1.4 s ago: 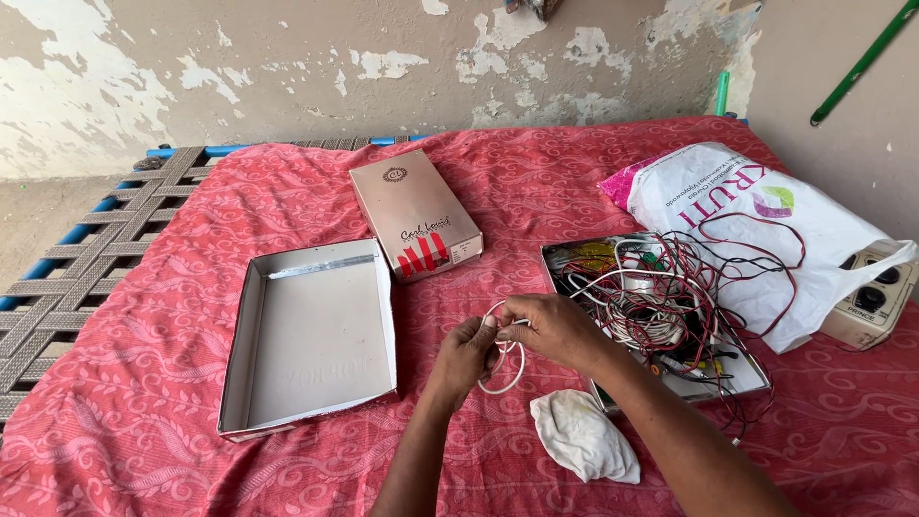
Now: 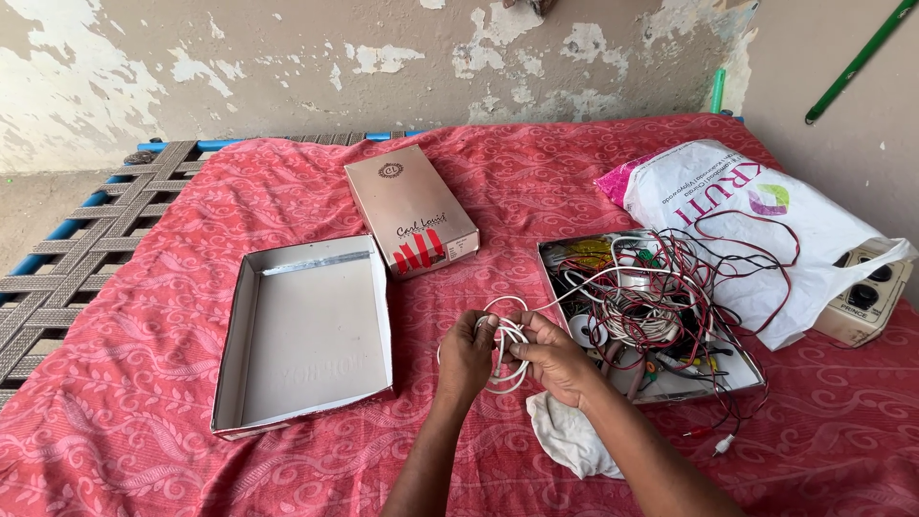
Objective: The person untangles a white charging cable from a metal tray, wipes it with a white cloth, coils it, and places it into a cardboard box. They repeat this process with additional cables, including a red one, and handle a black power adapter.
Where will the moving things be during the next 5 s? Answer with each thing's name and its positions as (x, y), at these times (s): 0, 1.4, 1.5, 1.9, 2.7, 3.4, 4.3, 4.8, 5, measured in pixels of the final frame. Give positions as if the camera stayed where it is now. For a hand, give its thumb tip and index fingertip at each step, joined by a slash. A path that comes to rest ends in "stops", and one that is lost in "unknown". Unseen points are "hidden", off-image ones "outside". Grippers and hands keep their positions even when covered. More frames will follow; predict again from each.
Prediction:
short white charging cable: (507, 359) (510, 360) (508, 363) (507, 365) (507, 376) (299, 364) (207, 414) stops
long white charging cable: (524, 309) (524, 309) (524, 309) (524, 309) (524, 309) (524, 309) (524, 309) (569, 284) (634, 280)
white cloth: (567, 435) (567, 435) (567, 435) (567, 435) (567, 435) (567, 435) (552, 419) (558, 418) (575, 433)
left hand: (495, 314)/(495, 326) (508, 335)/(501, 339) (505, 333)/(500, 342) (496, 331)/(495, 341) (506, 351)/(498, 335) (279, 354)/(276, 351) (408, 325)/(396, 310) (484, 299)/(484, 305) (467, 267)/(469, 265)
right hand: (512, 346)/(506, 319) (512, 354)/(504, 341) (514, 359)/(507, 339) (510, 341)/(508, 340) (515, 351)/(511, 343) (557, 363)/(552, 351) (544, 431)/(544, 406) (569, 444)/(562, 417) (568, 386)/(582, 348)

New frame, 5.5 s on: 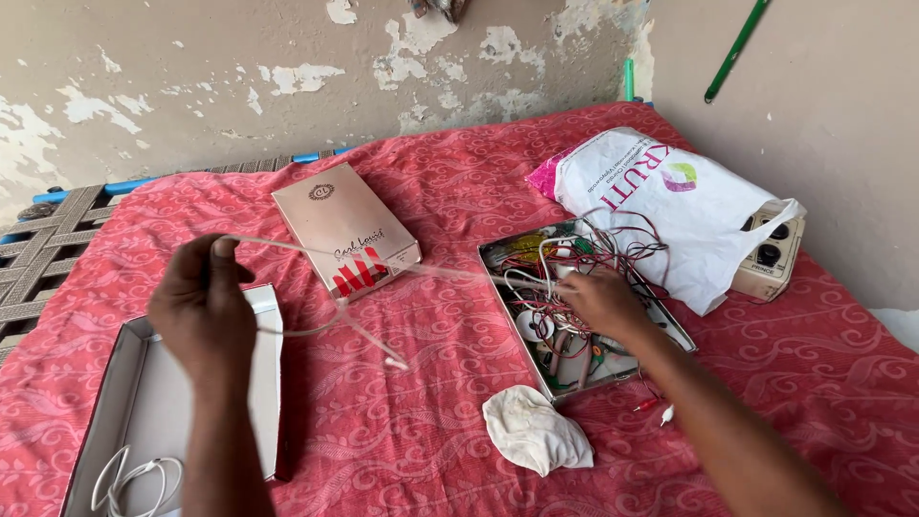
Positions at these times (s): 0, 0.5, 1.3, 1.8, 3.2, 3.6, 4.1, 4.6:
long white charging cable: (309, 280) (341, 330) (396, 392) (355, 285) (404, 310) (401, 312) (399, 314) (412, 311)
white cloth: (536, 431) (536, 431) (430, 307) (493, 347) (513, 354) (480, 375) (518, 340) (490, 381)
left hand: (241, 243)/(252, 244) (292, 292)/(303, 288) (422, 306)/(432, 297) (285, 247)/(297, 241) (400, 298)/(415, 299) (423, 311)/(438, 312) (414, 314)/(429, 314) (465, 325)/(470, 325)
right hand: (553, 288)/(559, 285) (623, 270)/(617, 268) (444, 322)/(439, 280) (490, 337)/(496, 323) (517, 342)/(511, 334) (481, 350)/(475, 340) (519, 337)/(514, 322) (483, 357)/(477, 342)

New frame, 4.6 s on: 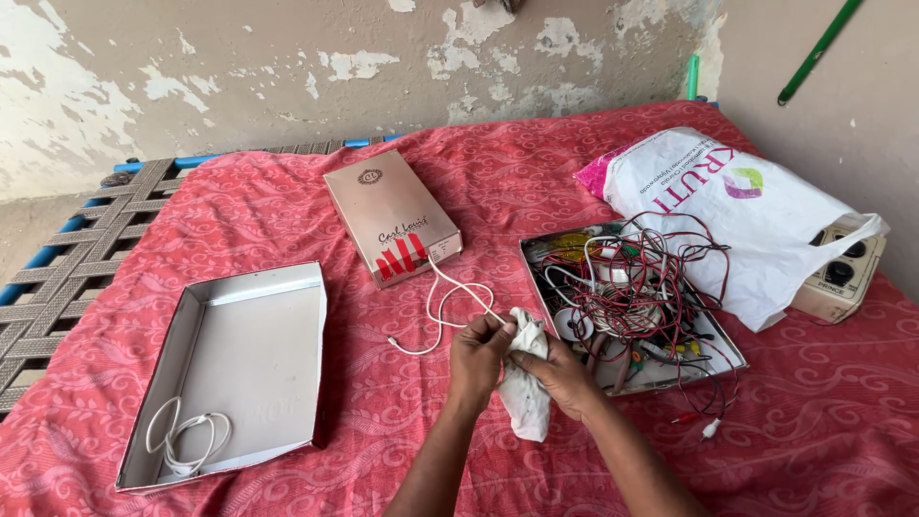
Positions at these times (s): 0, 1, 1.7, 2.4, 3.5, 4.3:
long white charging cable: (457, 299) (466, 293) (471, 294) (470, 275) (421, 280) (395, 277)
white cloth: (526, 376) (520, 369) (533, 357) (555, 335) (571, 344) (519, 371)
left hand: (504, 319)/(509, 319) (521, 334)/(523, 326) (498, 330)/(502, 328) (338, 234)/(320, 240) (343, 269)/(356, 283) (379, 271)/(397, 275)
right hand: (520, 353)/(514, 337) (516, 356)/(516, 352) (531, 351)/(534, 328) (560, 329)/(563, 305) (564, 323)/(562, 314) (523, 356)/(522, 345)

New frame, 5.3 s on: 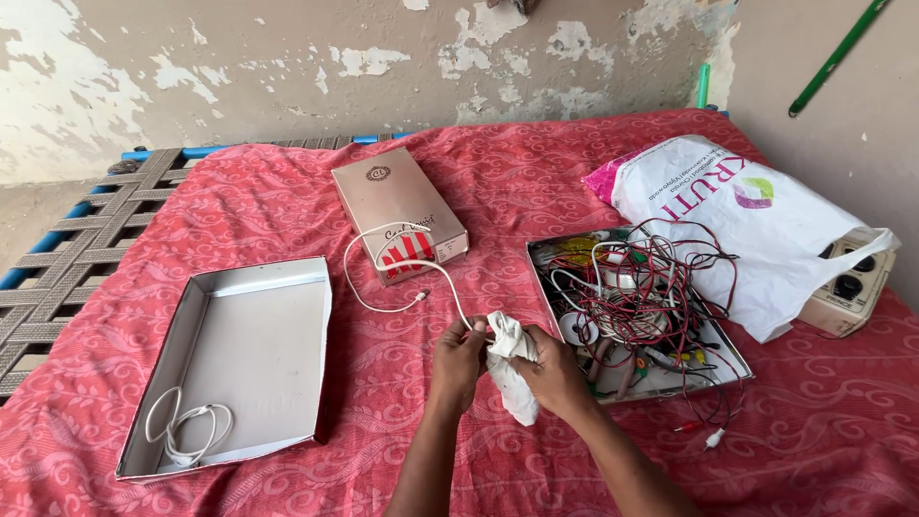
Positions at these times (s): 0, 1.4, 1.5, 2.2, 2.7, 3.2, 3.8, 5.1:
long white charging cable: (395, 264) (492, 375) (497, 372) (468, 335) (418, 299) (479, 351) (476, 353) (488, 363)
left hand: (476, 320)/(488, 321) (450, 306)/(469, 291) (476, 318)/(496, 309) (429, 299)/(449, 306) (376, 282)/(400, 299) (459, 319)/(471, 337) (482, 318)/(493, 333) (497, 334)/(488, 350)
right hand: (508, 356)/(509, 337) (513, 374)/(508, 369) (507, 359)/(507, 358) (523, 375)/(518, 375) (528, 342)/(528, 355) (520, 333)/(531, 340) (491, 388)/(495, 383) (508, 347)/(503, 330)

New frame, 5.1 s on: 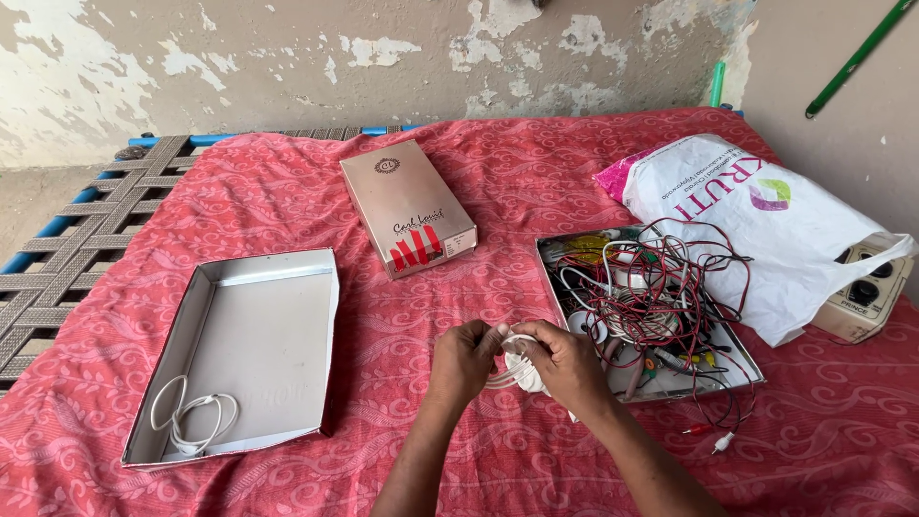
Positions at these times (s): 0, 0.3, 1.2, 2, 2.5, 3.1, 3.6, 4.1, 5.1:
long white charging cable: (503, 362) (504, 369) (496, 356) (372, 366) (284, 372) stops
grey cable: (574, 279) (574, 279) (574, 279) (580, 277) (591, 288) (588, 298) (596, 278) (378, 189) (474, 322)
tangle of red and black wires: (656, 290) (656, 290) (656, 290) (656, 290) (656, 290) (679, 287) (683, 286) (651, 316) (652, 316)
left hand: (507, 332)/(498, 348) (492, 336)/(493, 329) (464, 340)/(463, 339) (265, 356)/(248, 356) (462, 325)/(454, 320) (557, 288)/(548, 298) (567, 245)/(553, 252) (172, 149)/(203, 180) (560, 265)/(543, 260)
right hand: (518, 345)/(514, 328) (515, 347)/(506, 336) (496, 362)/(490, 356) (596, 314)/(594, 310) (612, 306)/(618, 301) (614, 319)/(625, 310) (597, 302)/(608, 265) (660, 300)/(667, 300) (605, 290)/(601, 292)

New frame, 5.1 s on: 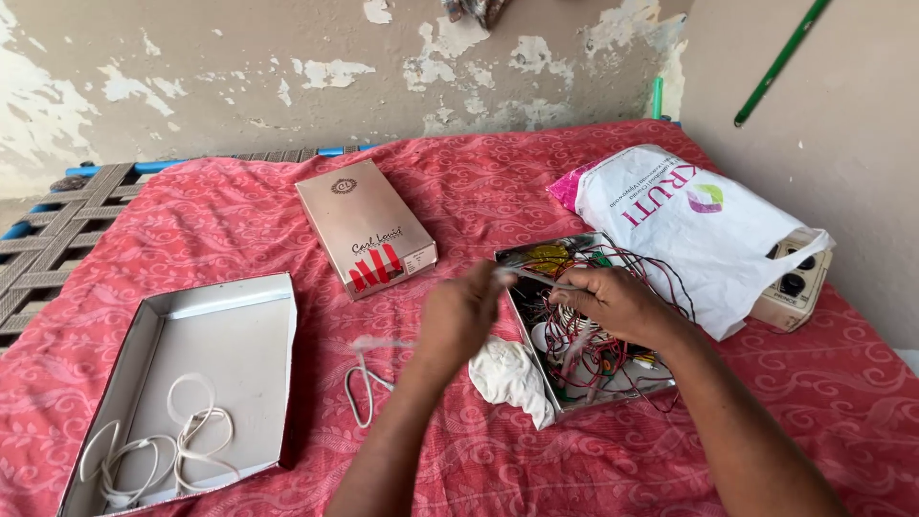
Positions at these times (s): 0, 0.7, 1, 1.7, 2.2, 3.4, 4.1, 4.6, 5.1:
grey cable: (431, 337) (427, 335) (413, 360) (405, 434) (352, 395) (396, 396) (377, 378) (385, 387) (381, 386)
white cloth: (510, 378) (510, 378) (495, 371) (451, 356) (471, 356) (491, 361) (513, 351) (482, 380) (491, 367)
left hand: (512, 277)/(497, 272) (418, 314)/(420, 326) (372, 303)/(386, 315) (444, 354)/(446, 349) (431, 306)/(431, 304) (468, 337)/(470, 345) (421, 328)/(436, 326) (463, 342)/(462, 342) (447, 336)/(445, 330)
right hand: (559, 298)/(556, 300) (541, 287)/(526, 277) (508, 375)/(505, 343) (466, 362)/(445, 318) (482, 346)/(482, 326) (494, 350)/(496, 330) (525, 354)/(520, 332) (492, 371)/(491, 354) (511, 365)/(505, 341)

